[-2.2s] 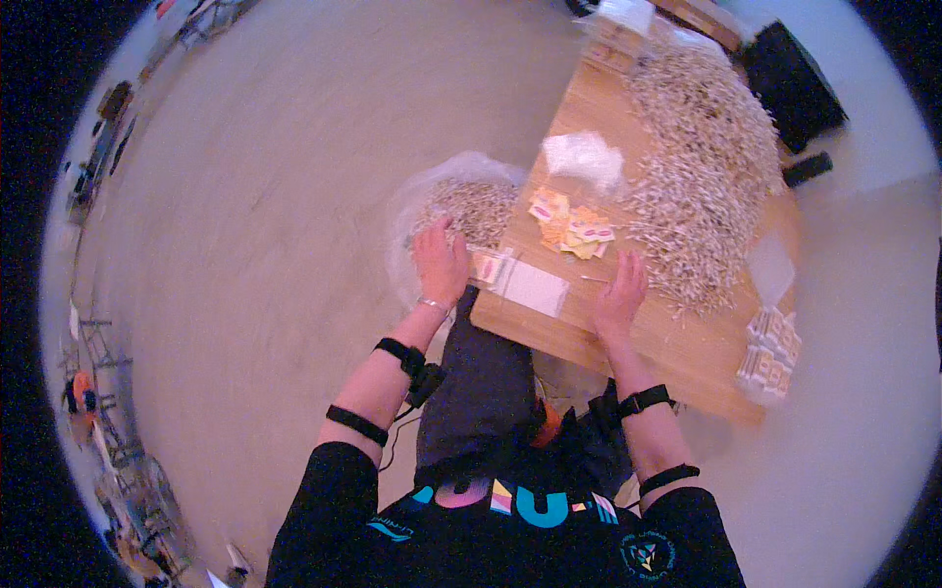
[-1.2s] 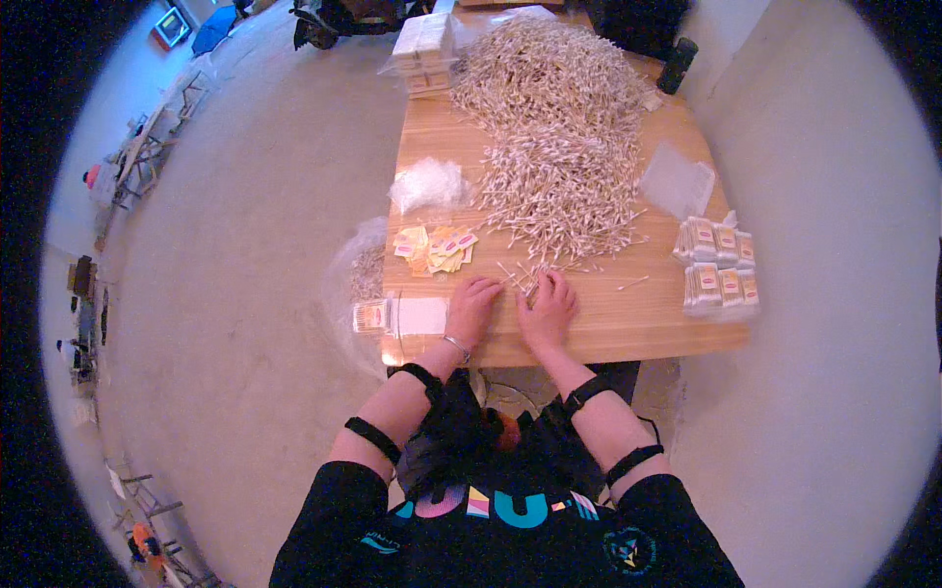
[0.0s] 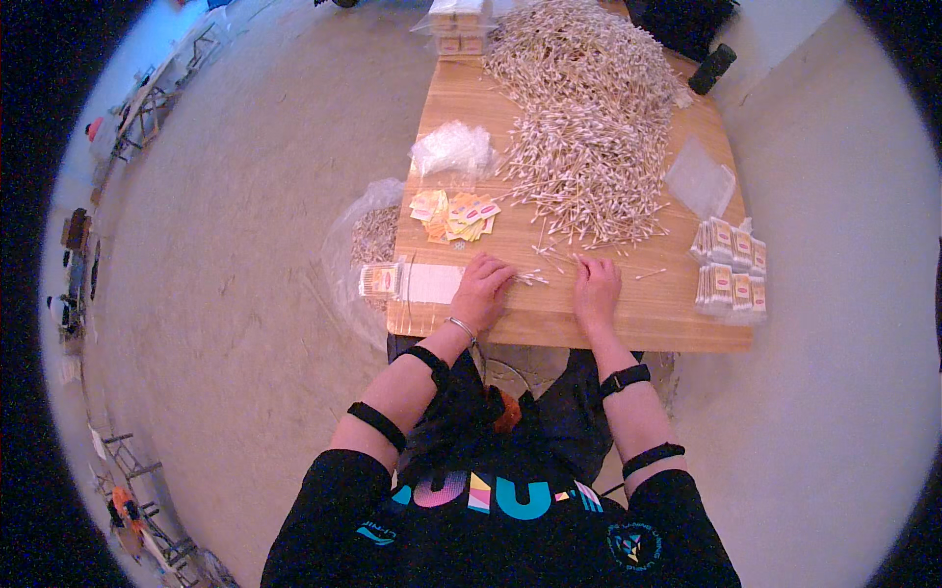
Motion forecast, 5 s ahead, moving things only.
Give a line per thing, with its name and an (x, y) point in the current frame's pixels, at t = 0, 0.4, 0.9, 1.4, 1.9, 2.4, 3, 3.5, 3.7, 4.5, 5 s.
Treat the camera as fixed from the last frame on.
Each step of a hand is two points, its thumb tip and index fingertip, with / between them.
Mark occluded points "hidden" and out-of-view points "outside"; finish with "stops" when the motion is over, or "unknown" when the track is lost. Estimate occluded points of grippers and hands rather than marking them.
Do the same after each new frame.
bunch of cotton swabs: (524, 276) (524, 282) (525, 276) (528, 274) (521, 275) (504, 280) (509, 280) (514, 280) (513, 279) (504, 277) (498, 276)
left hand: (510, 282)/(512, 272) (513, 290)/(512, 269) (518, 290)/(516, 265) (520, 288)/(517, 260) (508, 284)/(512, 258) (488, 266)/(488, 242) (497, 301)/(495, 276) (506, 293)/(504, 264) (504, 293)/(502, 267) (484, 281)/(485, 257) (471, 269)/(475, 249)
right hand: (580, 265)/(582, 260) (552, 262)/(553, 257) (541, 274)/(539, 267) (575, 272)/(579, 260) (532, 283)/(545, 253) (502, 311)/(514, 268) (537, 299)/(543, 287) (585, 286)/(592, 281) (547, 294)/(553, 288) (509, 303)/(526, 261) (491, 308)/(517, 260)

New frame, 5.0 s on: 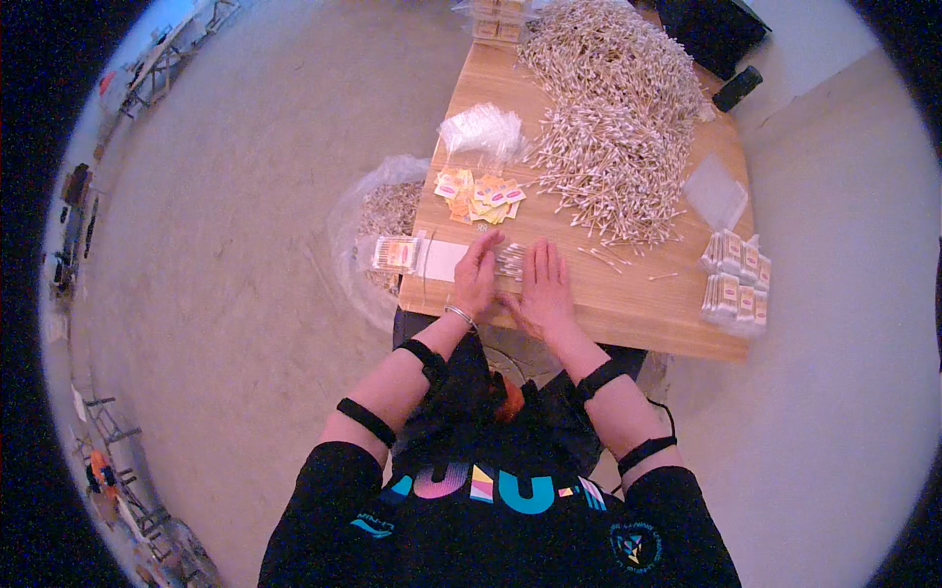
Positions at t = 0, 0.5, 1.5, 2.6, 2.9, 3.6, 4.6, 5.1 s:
right hand: (503, 294)/(534, 248) (524, 281)/(554, 240) (533, 263)/(540, 234) (517, 239)/(521, 237) (516, 239)/(523, 237) (547, 238)/(544, 231) (542, 319)/(539, 312) (535, 257)/(528, 251)

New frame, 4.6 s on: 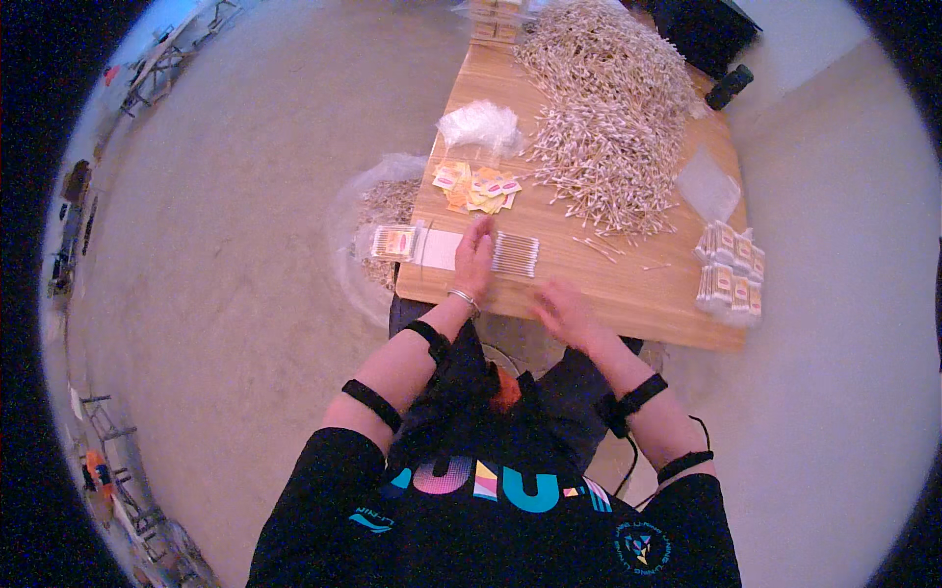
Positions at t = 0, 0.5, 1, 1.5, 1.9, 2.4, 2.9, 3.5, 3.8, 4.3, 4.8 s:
bunch of cotton swabs: (515, 254) (510, 258) (513, 260) (511, 263) (504, 267) (498, 264) (497, 261) stops
left hand: (486, 236)/(486, 218) (486, 240)/(488, 221) (485, 238)/(488, 222) (483, 235)/(489, 220) (483, 232)/(489, 222) (478, 235)/(485, 223) (477, 233)/(488, 224) (493, 305)/(497, 273) (496, 303)/(496, 270) (500, 301)/(494, 263) (503, 297)/(495, 259)
right hand: (537, 309)/(534, 302) (530, 248)/(523, 242) (541, 253)/(534, 236) (527, 251)/(539, 224) (504, 283)/(521, 244) (489, 290)/(514, 249) (485, 288)/(514, 248) (493, 292)/(515, 246) stops

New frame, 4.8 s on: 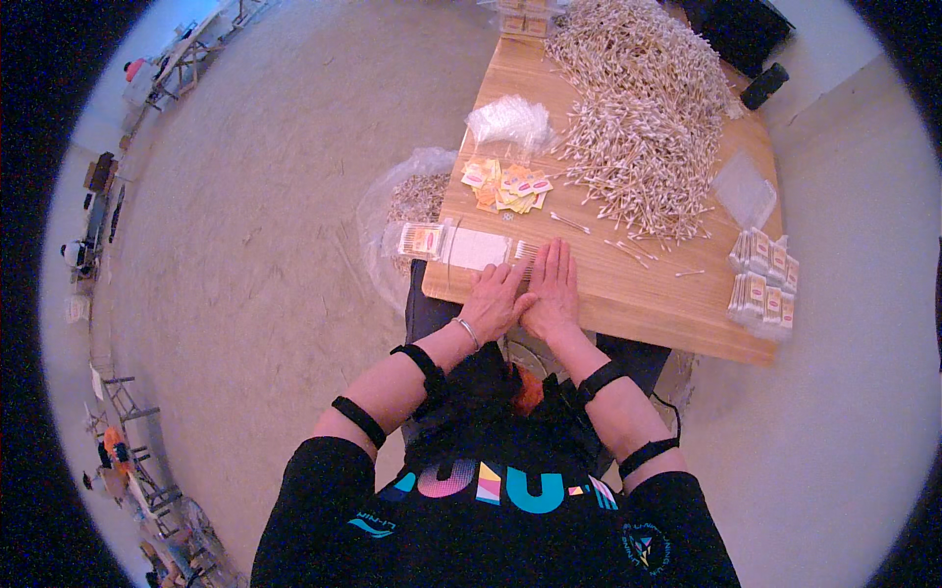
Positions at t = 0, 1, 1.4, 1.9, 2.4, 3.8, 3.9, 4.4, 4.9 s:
bunch of cotton swabs: (527, 256) (526, 265) (526, 265) (510, 260) (481, 256) (463, 249) hidden hidden hidden
left hand: (533, 298)/(526, 259) (521, 289)/(522, 260) (517, 280)/(513, 241) (499, 251)/(496, 227) (468, 236)/(471, 220) (411, 220)/(426, 214) (414, 222)/(431, 217) (419, 221)/(430, 218) (442, 230)/(435, 205)
right hand: (525, 286)/(546, 244) (524, 289)/(547, 248) (520, 291)/(545, 248) (505, 283)/(529, 246) unknown

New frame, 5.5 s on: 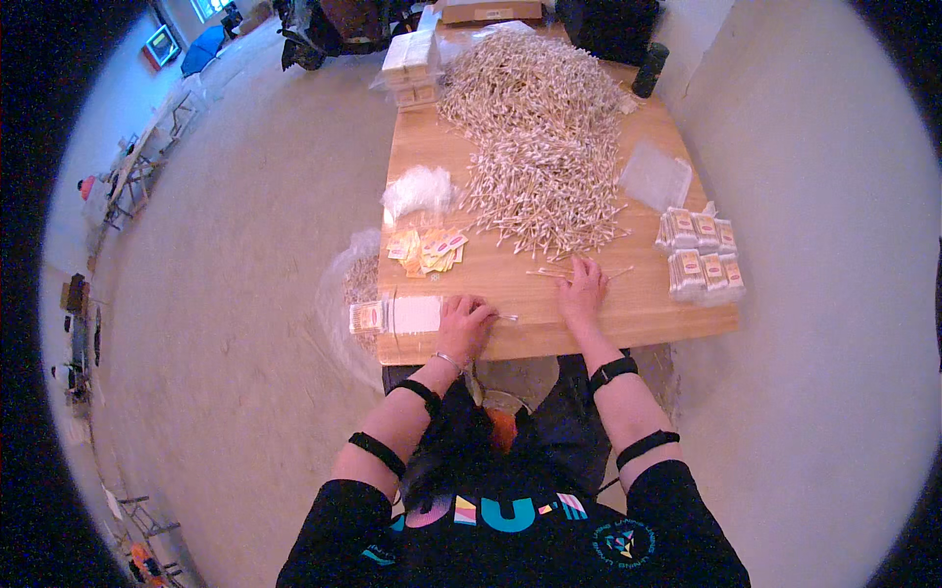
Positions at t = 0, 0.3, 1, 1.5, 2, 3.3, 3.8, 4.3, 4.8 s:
bunch of cotton swabs: (500, 316) (495, 300) stops
left hand: (490, 319)/(490, 312) (488, 312)/(488, 290) (490, 312)/(492, 297) (490, 315)/(490, 296) (490, 314)/(482, 284) (493, 314)/(485, 285) (489, 312)/(486, 300) stops
right hand: (562, 275)/(568, 264) (511, 297)/(510, 291) (507, 299)/(504, 277) (523, 266)/(522, 244) (523, 269)/(514, 246) (528, 281)/(526, 277) (532, 282)/(527, 280) (534, 289)/(532, 286) (533, 283)/(529, 277)

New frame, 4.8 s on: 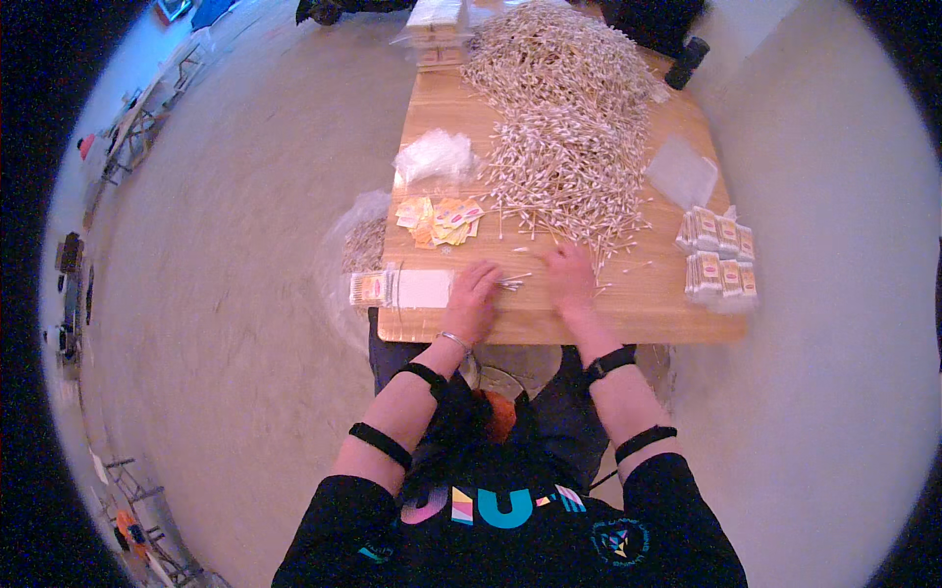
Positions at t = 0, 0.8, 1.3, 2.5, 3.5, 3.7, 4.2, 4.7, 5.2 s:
bunch of cotton swabs: (509, 281) (509, 288) (508, 290) (508, 283) (507, 282) (509, 283) (501, 283) (488, 297) (487, 296)
left hand: (490, 296)/(497, 272) (500, 298)/(505, 282) (500, 300)/(500, 276) (503, 298)/(499, 270) (501, 295)/(499, 274) (503, 295)/(503, 276) (497, 295)/(489, 258) (471, 285)/(474, 258) (468, 273)/(470, 253)
right hand: (547, 265)/(544, 259) (575, 270)/(575, 264) (526, 276)/(526, 259) (527, 271)/(525, 266) (536, 289)/(543, 280) (538, 296)/(543, 292) (516, 273)/(513, 266) (487, 328)/(502, 280) (484, 323)/(501, 274)

